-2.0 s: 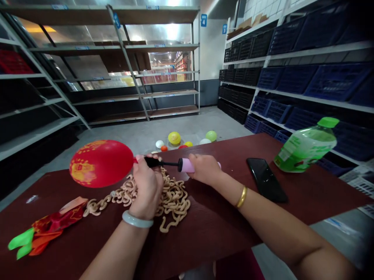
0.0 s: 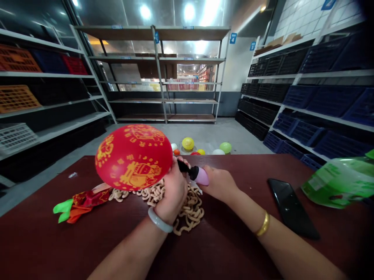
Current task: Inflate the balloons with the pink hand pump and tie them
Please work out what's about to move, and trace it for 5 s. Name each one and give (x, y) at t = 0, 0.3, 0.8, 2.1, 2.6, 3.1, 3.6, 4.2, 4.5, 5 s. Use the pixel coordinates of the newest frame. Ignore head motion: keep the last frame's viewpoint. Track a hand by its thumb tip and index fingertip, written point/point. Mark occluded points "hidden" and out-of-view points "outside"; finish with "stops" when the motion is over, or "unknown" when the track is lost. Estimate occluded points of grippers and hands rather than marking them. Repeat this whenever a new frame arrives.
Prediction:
red balloon with gold print: (134, 157) (109, 147) (139, 150) (112, 149) (130, 152) (113, 146) (114, 142) (139, 148) (114, 140) (135, 147)
pink hand pump: (205, 178) (210, 176) (207, 178) (216, 175) (208, 177) (215, 176) (210, 176) (208, 179) (210, 177) (212, 179)
left hand: (177, 153)/(175, 159) (145, 146)/(146, 152) (180, 156)/(179, 163) (149, 147)/(150, 152) (179, 154)/(177, 159) (163, 149)/(163, 156) (164, 150)/(162, 154) (183, 158)/(182, 164) (161, 150)/(162, 155) (179, 156)/(178, 162)
right hand: (199, 182)/(204, 174) (205, 179)/(209, 172) (201, 183)/(204, 176) (209, 177)/(212, 171) (202, 180)/(206, 174) (208, 180)/(211, 173) (205, 179)/(209, 173) (203, 184)/(207, 177) (205, 182)/(208, 175) (207, 186)/(209, 177)

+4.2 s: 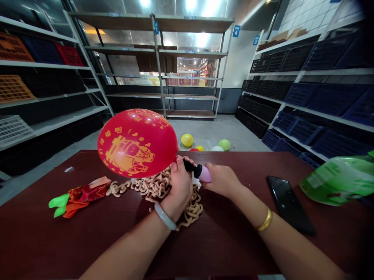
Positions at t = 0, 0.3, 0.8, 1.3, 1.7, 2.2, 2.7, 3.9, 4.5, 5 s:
red balloon with gold print: (137, 143) (110, 134) (133, 142) (104, 136) (122, 140) (140, 131) (118, 124) (148, 119) (168, 124) (179, 129)
pink hand pump: (208, 176) (210, 173) (211, 176) (215, 173) (214, 175) (211, 178) (221, 196) (216, 201) stops
beige balloon clip: hidden hidden hidden hidden hidden hidden hidden (187, 174) (192, 157) (191, 160)
left hand: (183, 154)/(182, 160) (160, 145)/(161, 150) (178, 152)/(177, 158) (153, 145)/(154, 148) (175, 151)/(175, 156) (179, 153)/(179, 156) (161, 148)/(161, 152) (176, 149)/(174, 151) (179, 152)/(177, 156) (189, 156)/(190, 160)
right hand: (203, 180)/(207, 173) (204, 178)/(208, 171) (206, 183)/(209, 174) (208, 178)/(211, 170) (207, 181)/(210, 172) (200, 185)/(207, 176) (200, 181)/(207, 172) (190, 167)/(188, 171) (188, 155)/(190, 158) (191, 155)/(189, 158)

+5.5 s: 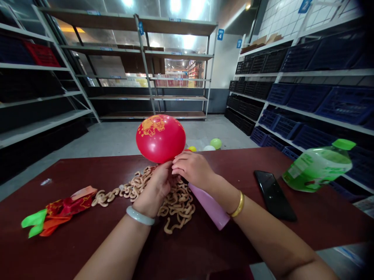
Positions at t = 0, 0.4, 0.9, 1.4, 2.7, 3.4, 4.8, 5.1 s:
red balloon with gold print: (161, 138) (165, 136) (169, 137) (167, 139) (185, 138) (164, 131) (186, 133) (179, 126)
beige balloon clip: (174, 164) (172, 163) (181, 159) (179, 164) (183, 158) (169, 155) (174, 157) (177, 160)
left hand: (179, 160)/(178, 158) (177, 160)/(174, 164) (184, 161)/(180, 165) (182, 163)/(182, 164) (187, 166)/(182, 169) (178, 154)/(172, 163) (180, 155)/(178, 160) (182, 155)/(181, 163)
right hand: (171, 170)/(172, 171) (175, 164)/(170, 163) (185, 156)/(185, 155) (185, 160)/(187, 163) (185, 151)/(186, 157) (180, 164)/(176, 169) (178, 161)/(172, 164) (181, 162)/(175, 163)

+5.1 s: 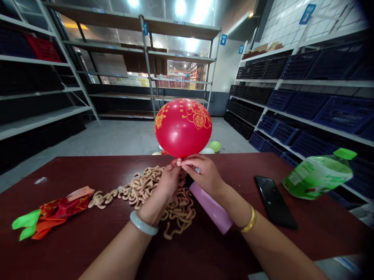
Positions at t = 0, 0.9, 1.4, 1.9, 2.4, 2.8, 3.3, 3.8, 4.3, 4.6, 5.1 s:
red balloon with gold print: (183, 128) (178, 132) (179, 131) (174, 128) (179, 130) (180, 137) (175, 127) (179, 130) (176, 133) (188, 125) (181, 129)
beige balloon clip: (179, 163) (188, 161) (187, 160) (192, 161) (187, 162) (190, 161) (190, 161) (190, 164) (192, 163) (193, 165) (194, 163)
left hand: (186, 158)/(183, 166) (188, 165)/(190, 170) (189, 164)/(190, 167) (192, 166)/(194, 171) (190, 164)/(193, 169) (192, 165)/(193, 170) (193, 163)/(190, 170) (192, 166)/(189, 173) (195, 164)/(192, 174) stops
right hand: (184, 165)/(178, 166) (191, 164)/(191, 165) (189, 163)/(185, 162) (194, 165)/(193, 166) (189, 162)/(189, 166) (187, 164)/(191, 166) (191, 160)/(190, 164) (191, 165)/(190, 168) (191, 163)/(191, 165) stops

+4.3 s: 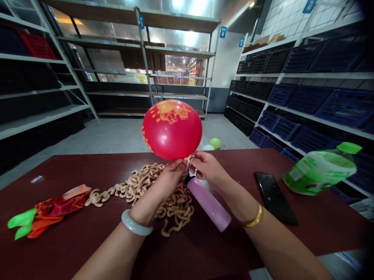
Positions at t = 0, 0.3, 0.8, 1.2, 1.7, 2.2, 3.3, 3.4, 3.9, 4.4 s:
red balloon with gold print: (172, 129) (184, 120) (178, 125) (175, 130) (174, 125) (171, 128) (174, 125) (174, 128) (172, 120) (173, 126)

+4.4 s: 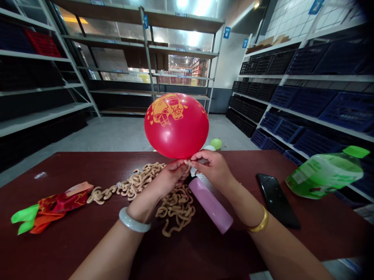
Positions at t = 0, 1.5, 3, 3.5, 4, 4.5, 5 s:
red balloon with gold print: (176, 126) (183, 127) (173, 137) (178, 124) hidden hidden hidden
beige balloon clip: (188, 162) (192, 159) (190, 159) (185, 133) hidden hidden hidden
peach uninflated balloon: (79, 188) (79, 188) (79, 188) (79, 188) (79, 188) (74, 192) (84, 176)
left hand: (193, 163)/(187, 171) (197, 160)/(189, 169) (190, 162)/(192, 167) (175, 157)/(179, 163) (137, 148)/(149, 152) (119, 144)/(133, 150) (119, 146)/(134, 153)
right hand: (189, 162)/(191, 162) (195, 158)/(192, 160) (187, 153)/(192, 163) (181, 131)/(185, 133) (94, 181)/(97, 182) (78, 192)/(78, 190) (74, 169)/(76, 174)

